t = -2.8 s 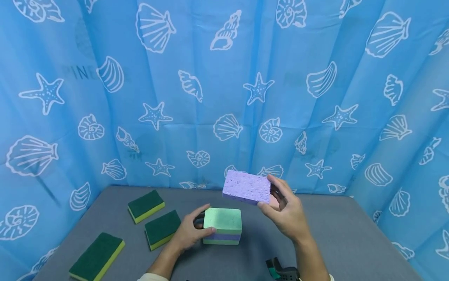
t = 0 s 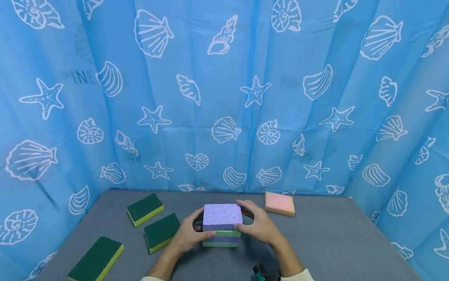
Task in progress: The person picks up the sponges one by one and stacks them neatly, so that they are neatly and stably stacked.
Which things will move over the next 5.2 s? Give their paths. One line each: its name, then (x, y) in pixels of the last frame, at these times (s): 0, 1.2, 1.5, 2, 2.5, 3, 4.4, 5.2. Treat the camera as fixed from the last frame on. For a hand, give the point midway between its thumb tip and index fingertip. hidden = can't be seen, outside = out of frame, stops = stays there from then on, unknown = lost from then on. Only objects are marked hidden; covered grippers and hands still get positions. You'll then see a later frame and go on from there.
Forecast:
right hand: (238, 212) (238, 215) (238, 215) (241, 209) (272, 189) (306, 186) (291, 205) (294, 209)

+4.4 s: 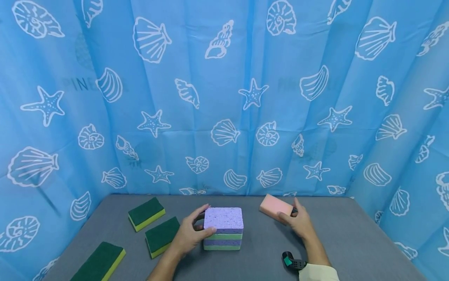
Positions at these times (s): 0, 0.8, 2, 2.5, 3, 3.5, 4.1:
pink sponge: (276, 208) (280, 207) (292, 186) (292, 183) (288, 181) (281, 181) (266, 185)
right hand: (292, 206) (295, 209) (310, 189) (309, 186) (305, 185) (298, 184) (283, 186)

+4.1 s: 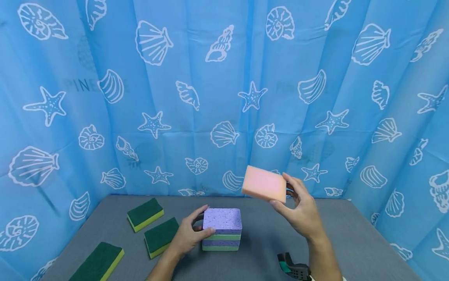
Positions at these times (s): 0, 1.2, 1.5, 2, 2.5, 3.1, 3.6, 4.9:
pink sponge: (265, 184) (235, 197) (230, 200) (225, 205) (223, 210) stops
left hand: (216, 216) (216, 216) (216, 216) (216, 215) (215, 216) (215, 215) (215, 215) (200, 205)
right hand: (281, 187) (251, 197) (245, 199) (240, 204) (237, 207) stops

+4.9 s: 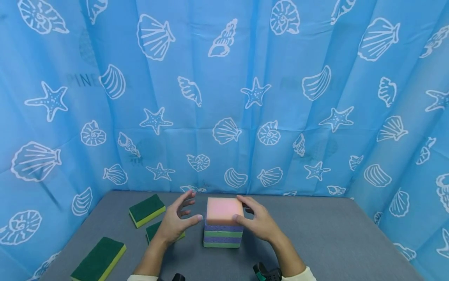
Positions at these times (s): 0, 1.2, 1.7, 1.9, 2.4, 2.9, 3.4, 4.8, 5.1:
green and yellow scouring sponge: (156, 233) (156, 233) (156, 233) (163, 231) (163, 224) (166, 218) (168, 213) (182, 204) (186, 203)
left hand: (201, 202) (164, 217) (162, 229) (161, 229) (161, 225) (161, 216) (162, 211) (180, 202) (185, 201)

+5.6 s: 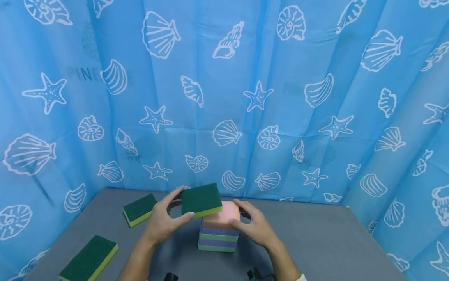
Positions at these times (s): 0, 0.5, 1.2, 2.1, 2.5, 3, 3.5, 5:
green and yellow scouring sponge: (201, 201) (211, 200) (218, 200) (222, 204) stops
left hand: (194, 199) (203, 197) (211, 197) (216, 200) (216, 201) (216, 201) (214, 199) (213, 199)
right hand: (235, 209) (234, 208) (234, 209) (233, 211) (234, 210) (233, 210) (235, 209) (249, 194)

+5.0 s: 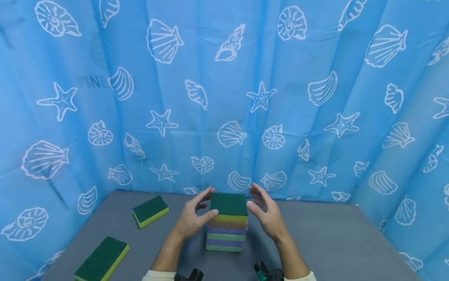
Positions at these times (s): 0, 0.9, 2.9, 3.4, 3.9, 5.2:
green and yellow scouring sponge: (102, 260) (102, 260) (108, 257) (107, 254) (107, 251) (118, 240)
left hand: (218, 199) (217, 198) (105, 260) unknown
right hand: (254, 194) (243, 199) stops

